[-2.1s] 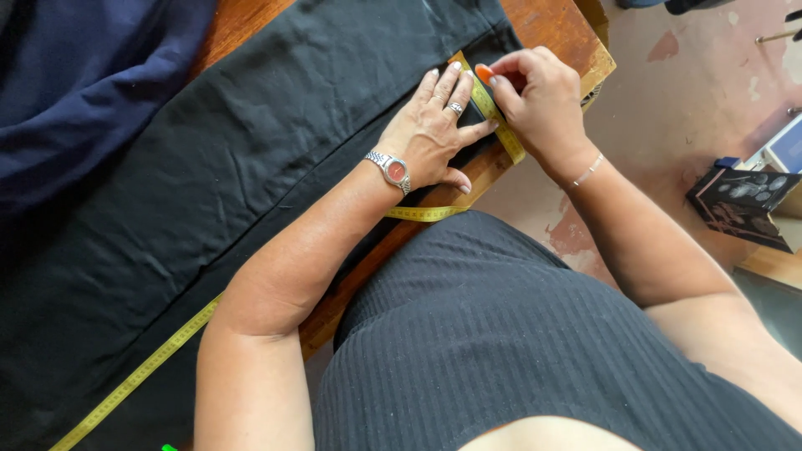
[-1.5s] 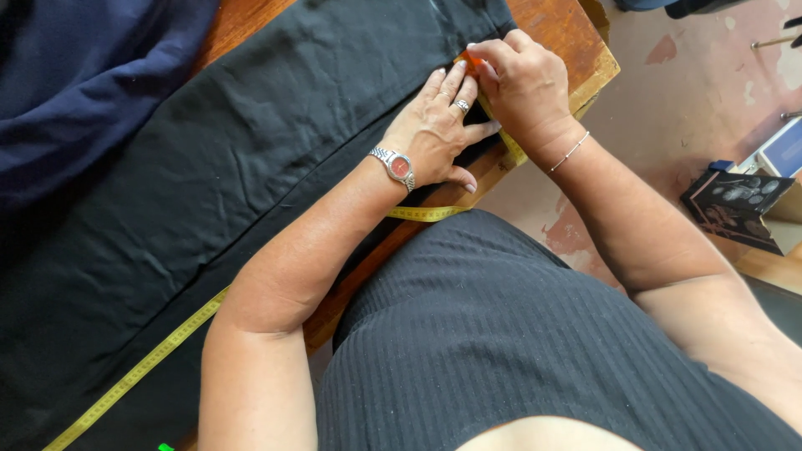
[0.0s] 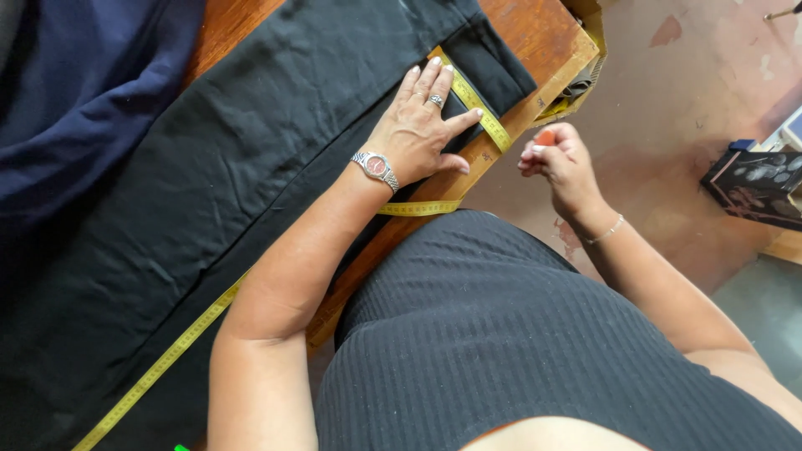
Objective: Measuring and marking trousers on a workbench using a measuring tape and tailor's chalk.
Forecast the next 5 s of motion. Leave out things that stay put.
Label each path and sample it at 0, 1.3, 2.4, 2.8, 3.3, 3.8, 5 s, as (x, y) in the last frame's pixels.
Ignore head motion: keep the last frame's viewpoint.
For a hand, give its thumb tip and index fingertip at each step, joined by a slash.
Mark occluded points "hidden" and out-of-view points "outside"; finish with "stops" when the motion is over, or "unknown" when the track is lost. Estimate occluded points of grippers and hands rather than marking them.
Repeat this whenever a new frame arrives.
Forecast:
yellow measuring tape: (414, 209) (203, 175) (239, 241) (235, 243) (231, 242) (225, 261) (197, 268)
left hand: (467, 172)/(481, 111) (419, 150)/(430, 153) (465, 127)/(449, 142) (466, 131)/(449, 145) (458, 118)/(444, 132) (424, 78)/(406, 92) (375, 14)/(360, 31)
right hand: (536, 150)/(540, 141) (514, 192)/(494, 192) (532, 85)/(535, 92) (528, 86)/(532, 93) (526, 78)/(531, 80) (488, 38)/(496, 45) outside

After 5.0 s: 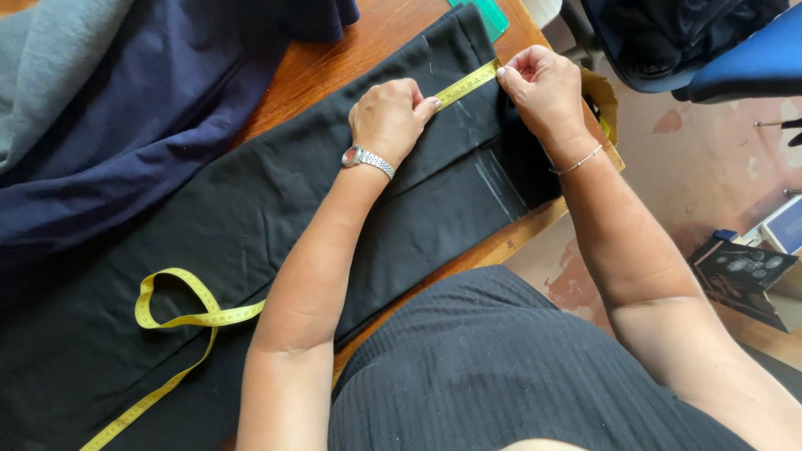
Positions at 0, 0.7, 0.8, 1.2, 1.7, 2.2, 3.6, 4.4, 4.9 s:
yellow measuring tape: (223, 317) (222, 316) (222, 316) (256, 308) (264, 303) (264, 306) (256, 308) (212, 317) (213, 309)
orange tailor's chalk: hidden hidden hidden hidden (550, 54) hidden (505, 46) (470, 66) (463, 77)
left hand: (436, 102)/(418, 113) (439, 101)/(418, 112) (440, 107)/(419, 98) (458, 119)/(454, 108) (507, 168)/(461, 94) (505, 162)/(460, 94) (486, 165)/(449, 101) (420, 88)/(433, 79) (426, 76)/(436, 66)
right hand: (505, 73)/(509, 81) (502, 72)/(507, 79) (503, 73)/(508, 80) (505, 76)/(510, 82) (540, 62)/(541, 34) (471, 74)/(468, 70) (512, 47)/(509, 42) (477, 66)/(479, 63) (471, 76)/(469, 46)

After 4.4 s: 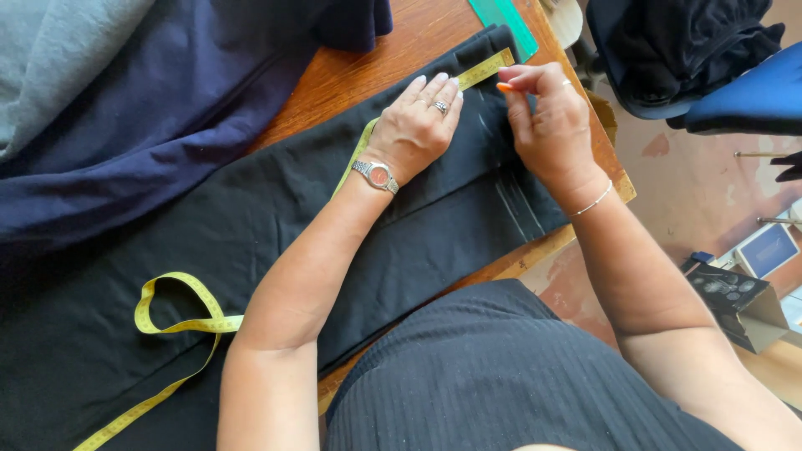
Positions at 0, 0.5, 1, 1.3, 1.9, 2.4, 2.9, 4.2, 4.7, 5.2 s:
yellow measuring tape: (219, 324) (221, 316) (222, 316) (220, 316) (221, 315) (223, 320) (273, 311) stops
orange tailor's chalk: (505, 86) (492, 95) (493, 81) (472, 52) (461, 38) (510, 19) (578, 165) (512, 158) stops
left hand: (448, 103)/(461, 94) (454, 91)/(464, 82) (452, 90)/(463, 80) (454, 88)/(464, 81) (449, 89)/(463, 74) (446, 82)/(457, 74) (490, 157)/(499, 155) (497, 163)/(500, 160) stops
right hand: (511, 88)/(515, 85) (500, 96)/(503, 66) (501, 77)/(503, 78) (478, 54)/(485, 55) (464, 40)/(480, 51) (511, 26)/(511, 31) (585, 165)/(588, 163) (516, 156)/(519, 157) stops

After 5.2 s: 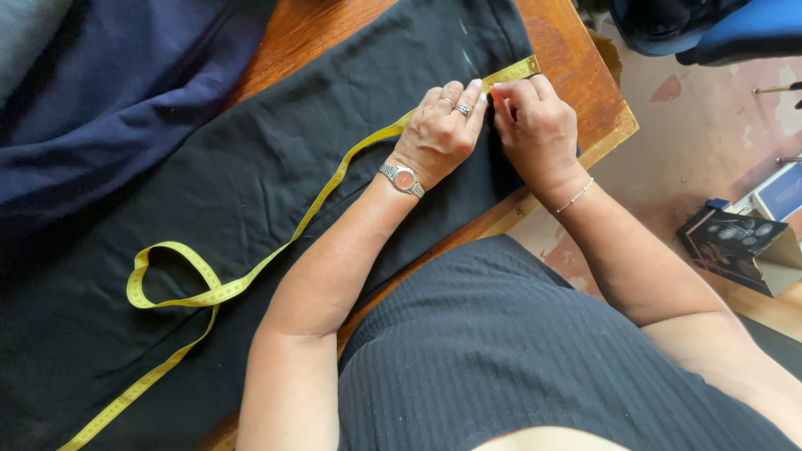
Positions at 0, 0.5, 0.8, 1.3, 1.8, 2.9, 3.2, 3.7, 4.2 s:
yellow measuring tape: (257, 269) (261, 267) (259, 268) (257, 268) (257, 269) (260, 268) (262, 267) (256, 290) (258, 283)
orange tailor's chalk: (495, 93) (523, 111) (519, 107) (515, 104) hidden (483, 65) (486, 69) (631, 84) (518, 111)
left hand: (475, 99)/(483, 96) (467, 70)/(470, 68) (465, 72)/(469, 70) (467, 73)/(469, 72) (464, 74)/(472, 69) (454, 61)/(459, 56) (457, 62)/(461, 58) (387, 34)/(408, 21) (463, 172)/(446, 107)
right hand: (500, 93)/(502, 92) (534, 112)/(533, 106) (530, 108)/(530, 102) (520, 105)/(523, 87) (510, 82)/(510, 43) (487, 63)/(486, 61) (490, 70)/(488, 67) (632, 86)/(635, 82) (503, 137)/(503, 111)

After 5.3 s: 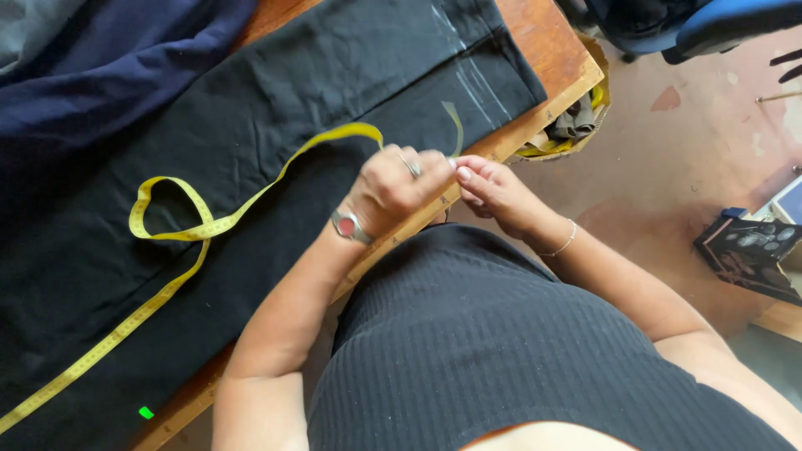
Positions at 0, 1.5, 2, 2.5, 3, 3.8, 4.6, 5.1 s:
yellow measuring tape: (244, 208) (351, 235) (244, 348) (92, 445) (190, 298) (92, 380) outside outside
left hand: (441, 173)/(452, 158) (371, 343)/(364, 353) outside outside outside outside outside outside
right hand: (461, 174)/(453, 178) (346, 23)/(318, 15) (302, 256)/(308, 251) unknown

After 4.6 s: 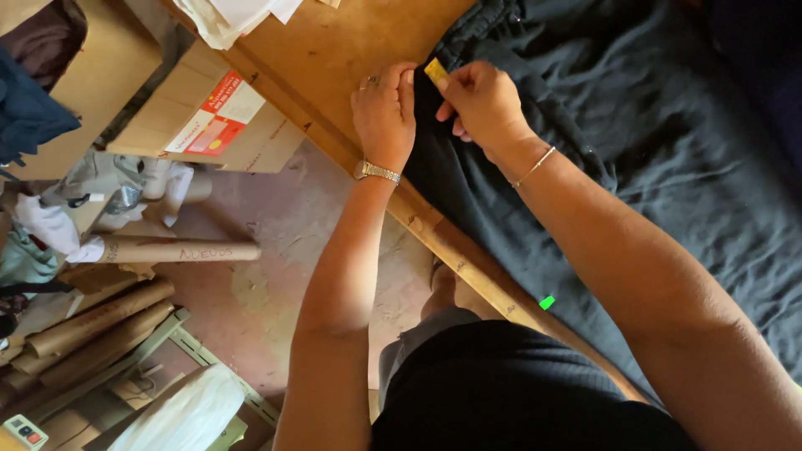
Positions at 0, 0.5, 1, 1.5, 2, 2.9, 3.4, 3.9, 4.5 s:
yellow measuring tape: (437, 74) (443, 59) (469, 88) (572, 190) (610, 226) (706, 328) (739, 360) (757, 380) outside
left hand: (407, 72)/(414, 68) (425, 76)/(426, 39) (461, 94)/(454, 64) (480, 103)/(463, 68) (479, 105)/(471, 74) (650, 317)/(642, 258) (654, 301)/(656, 275) outside outside
right hand: (443, 78)/(448, 93) (449, 65)/(453, 84) (480, 97)/(481, 116) (610, 230)/(611, 241) (626, 243)/(629, 263) (754, 379)/(750, 389) (765, 392)/(775, 398) (779, 407)/(783, 416) outside

